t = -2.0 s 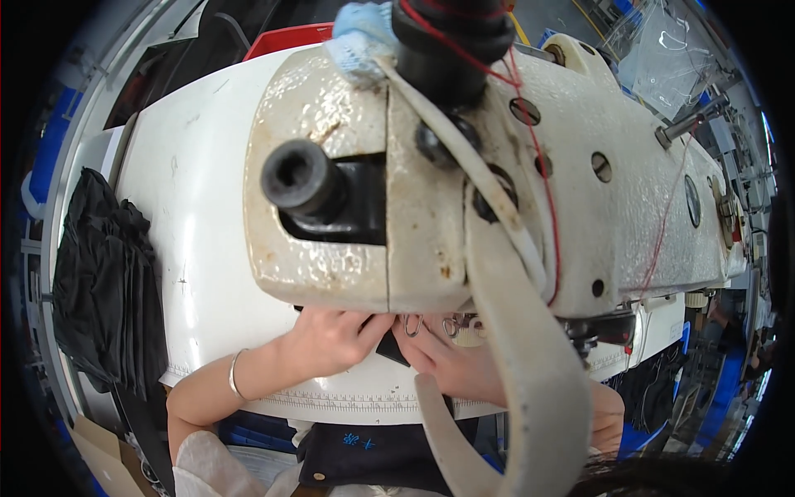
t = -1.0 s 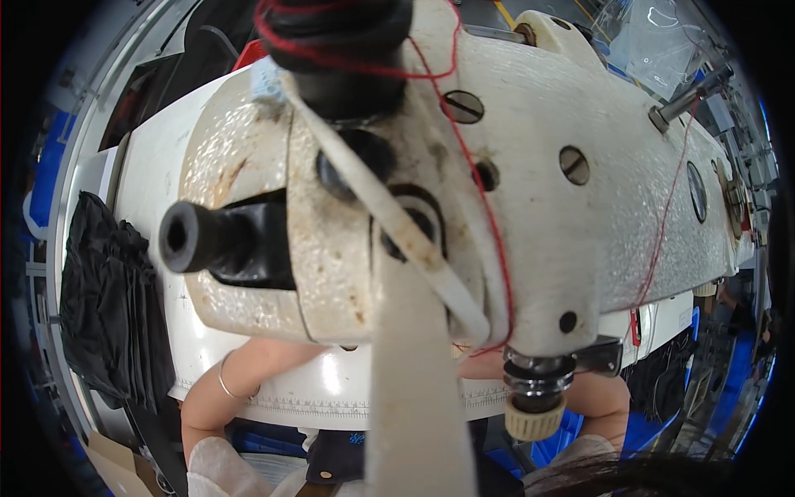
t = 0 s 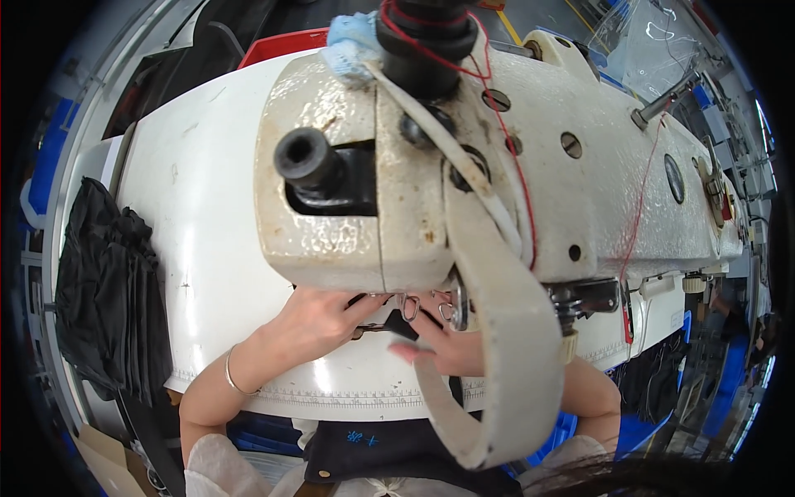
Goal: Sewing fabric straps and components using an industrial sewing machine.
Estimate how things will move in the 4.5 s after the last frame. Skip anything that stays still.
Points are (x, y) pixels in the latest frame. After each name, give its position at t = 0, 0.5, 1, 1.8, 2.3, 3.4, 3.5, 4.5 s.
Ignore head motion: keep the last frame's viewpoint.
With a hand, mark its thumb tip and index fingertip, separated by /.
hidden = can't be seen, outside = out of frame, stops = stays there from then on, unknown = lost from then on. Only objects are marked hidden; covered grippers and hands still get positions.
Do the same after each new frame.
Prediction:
black fabric pouch panel: (397, 323) (275, 172) (238, 290) (237, 315) (257, 238) (258, 272) (259, 266) (253, 251)
black zipper strip: (455, 390) (452, 373) (409, 406) (369, 390) (391, 356) (397, 373) (397, 373) (396, 349)
left hand: (354, 320)/(382, 293) (348, 250)/(370, 226) (330, 328)/(331, 318) (356, 318)/(361, 290) (383, 222)/(393, 185) (186, 278)/(200, 258) (179, 265)/(191, 245) (315, 294)/(311, 276)
right hand: (426, 326)/(412, 307) (426, 294)/(410, 264) (374, 368)/(382, 368) (388, 355)/(370, 347) (430, 300)/(405, 284) (321, 285)/(313, 259) (319, 279)/(314, 253) (345, 330)/(341, 310)

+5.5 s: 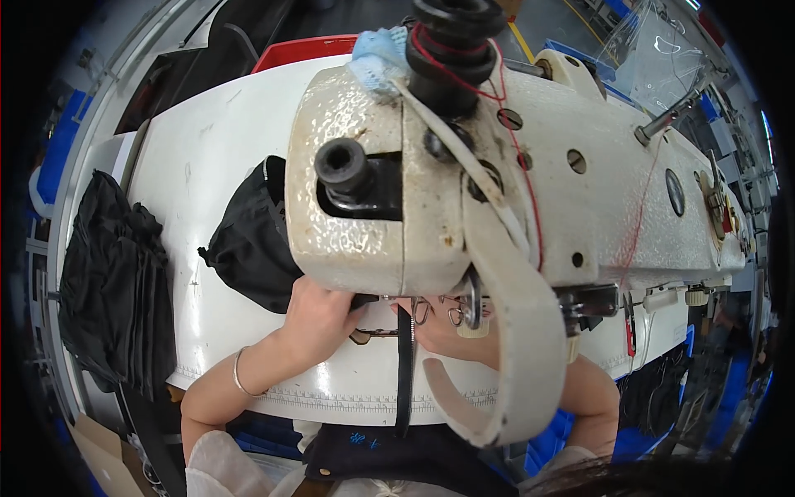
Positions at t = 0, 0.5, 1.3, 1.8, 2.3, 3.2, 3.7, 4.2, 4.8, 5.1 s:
black fabric pouch panel: (255, 239) (256, 242) (249, 250) (234, 274) (261, 308) (247, 290) (252, 300) (256, 243) stops
left hand: (357, 301)/(368, 285) (358, 300)/(369, 284) (356, 312)/(369, 292) (360, 316)/(375, 289) (365, 317)/(385, 292) (373, 320)/(389, 300) (374, 329)/(392, 304) (369, 303)/(384, 290) (370, 303)/(388, 286) (367, 318)/(378, 302)
right hand: (405, 324)/(385, 302) (397, 324)/(387, 298) (429, 332)/(404, 310) (424, 346)/(412, 332) (429, 345)/(425, 340) (413, 353)/(405, 332) (431, 351)/(415, 335) (419, 327)/(406, 309) (422, 334)/(404, 310) (426, 328)/(400, 301)

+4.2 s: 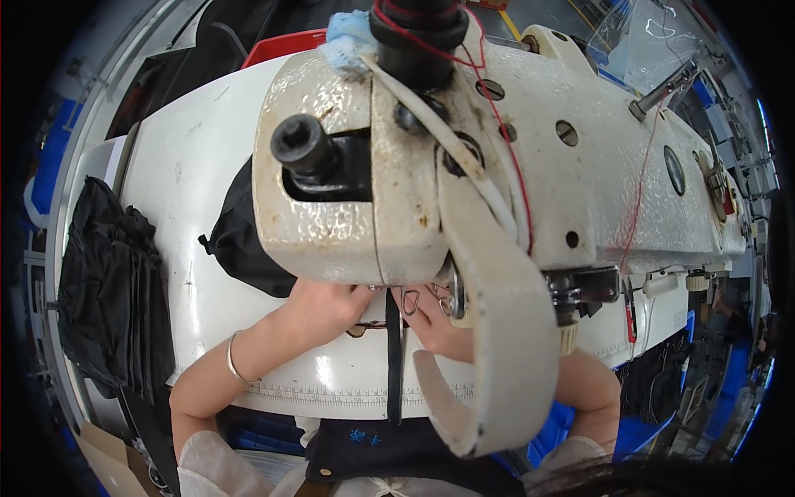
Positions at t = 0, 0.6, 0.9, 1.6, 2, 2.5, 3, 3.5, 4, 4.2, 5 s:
black fabric pouch panel: (242, 242) (243, 240) (242, 242) (246, 236) (254, 227) (257, 222) (246, 286) (258, 314) (250, 291) (267, 258) (338, 323)
black zipper strip: (394, 354) (388, 355) (386, 354) (390, 347) (390, 343) (378, 348) (389, 354) (389, 361) (387, 338) (392, 332) (398, 333)
left hand: (358, 296)/(372, 281) (359, 295)/(376, 277) (357, 310)/(367, 294) (362, 292)/(375, 278) (362, 286)/(372, 273) (370, 279)/(368, 275) (353, 312)/(375, 294) (369, 326)/(385, 308) (365, 294)/(378, 280) (372, 318)/(377, 307) (356, 414)/(370, 404)
right hand: (410, 317)/(395, 299) (413, 323)/(392, 300) (416, 318)/(389, 292) (431, 309)/(397, 291) (436, 291)/(425, 274) (412, 307)/(401, 297) (422, 337)/(406, 317) (417, 346)/(402, 330) (414, 326)/(397, 301) (427, 343)/(413, 321) (424, 400)/(410, 390)

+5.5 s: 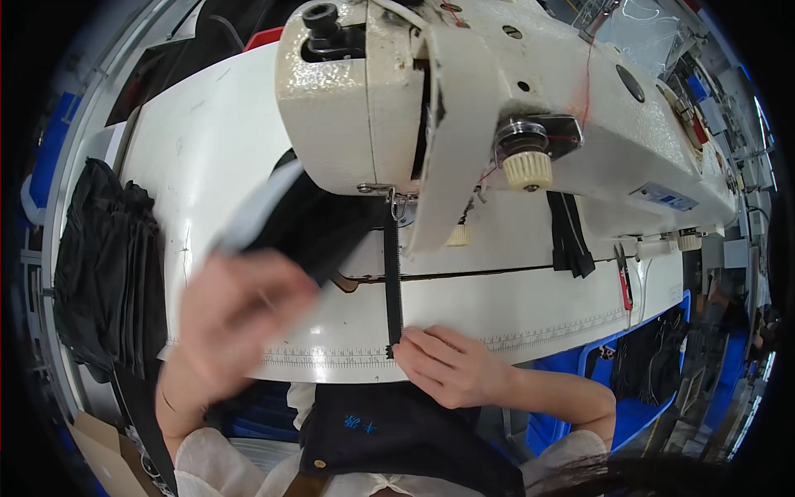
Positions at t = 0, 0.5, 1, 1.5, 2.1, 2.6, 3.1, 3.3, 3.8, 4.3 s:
black fabric pouch panel: (304, 224) (325, 284) (326, 286) (278, 283) hidden hidden (276, 270) (269, 250) (286, 132) (288, 335)
left hand: (287, 317)/(291, 297) (369, 372)/(377, 357) (368, 369)/(380, 353) (362, 294)/(380, 272) (344, 275)/(368, 252) (345, 275)/(372, 253) (353, 281)/(369, 263) (358, 278)/(373, 260) (343, 223)/(353, 197) (345, 317)/(343, 297)
right hand: (422, 373)/(408, 353) (421, 377)/(408, 355) (429, 378)/(410, 354) (413, 292)/(411, 281) (411, 282)/(401, 262) (409, 270)/(400, 250) (419, 273)/(415, 250) (413, 280)/(399, 246) (422, 258)/(413, 250) (357, 307)/(362, 289)

